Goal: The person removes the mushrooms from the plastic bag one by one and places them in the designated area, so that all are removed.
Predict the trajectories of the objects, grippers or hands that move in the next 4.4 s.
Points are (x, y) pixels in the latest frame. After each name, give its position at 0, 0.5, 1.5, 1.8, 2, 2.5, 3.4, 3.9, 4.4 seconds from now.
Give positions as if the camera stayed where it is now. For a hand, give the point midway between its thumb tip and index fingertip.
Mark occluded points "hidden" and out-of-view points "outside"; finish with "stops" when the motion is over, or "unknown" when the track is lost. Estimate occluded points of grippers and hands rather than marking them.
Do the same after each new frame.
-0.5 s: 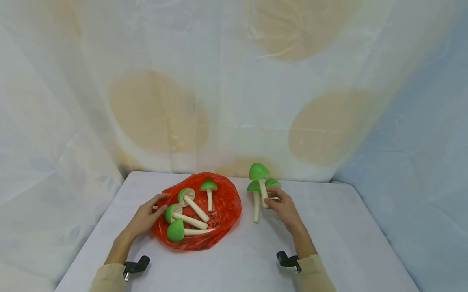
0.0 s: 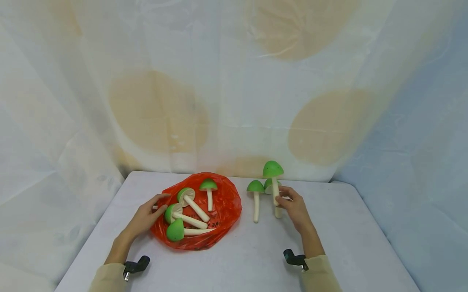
green-capped toy mushroom: (274, 182) (287, 182) (295, 189) (297, 188) (297, 189) (294, 191) stops
right hand: (277, 192) (289, 194) (297, 200) (300, 200) (300, 201) (299, 202) stops

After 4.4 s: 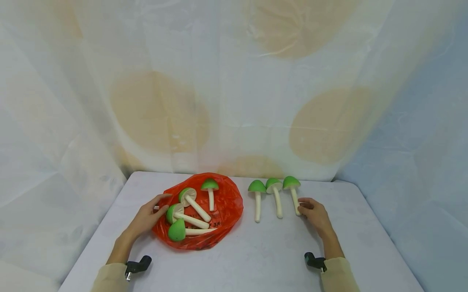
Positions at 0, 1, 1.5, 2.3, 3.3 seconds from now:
right hand: (299, 203) (301, 201) (300, 198) (272, 184) (223, 201)

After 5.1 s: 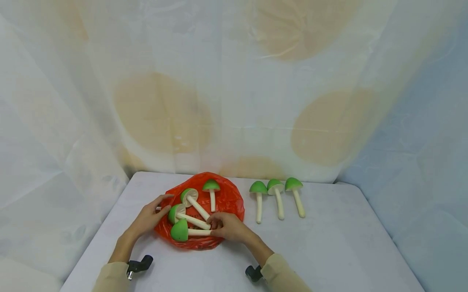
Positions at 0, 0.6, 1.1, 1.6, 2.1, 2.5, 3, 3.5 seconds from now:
green-capped toy mushroom: (192, 232) (192, 232) (192, 232) (191, 232) (191, 231) (191, 227) (193, 218) (199, 209)
right hand: (209, 229) (212, 231) (212, 233) (212, 233) (212, 231) (212, 229) (212, 224) (216, 217)

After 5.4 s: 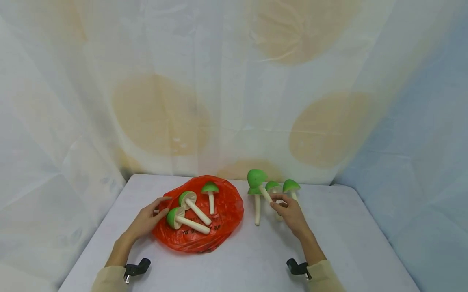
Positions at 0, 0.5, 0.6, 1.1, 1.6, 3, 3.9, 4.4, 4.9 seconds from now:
green-capped toy mushroom: (263, 189) (284, 186) (287, 186) (304, 187) (313, 189) (310, 199) stops
right hand: (271, 200) (291, 197) (294, 197) (310, 198) (318, 201) (317, 209) (317, 207) (312, 201) (291, 199)

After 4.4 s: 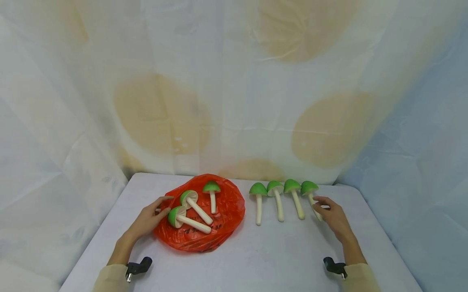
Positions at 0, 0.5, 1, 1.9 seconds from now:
right hand: (314, 201) (293, 199) (264, 198) (222, 212)

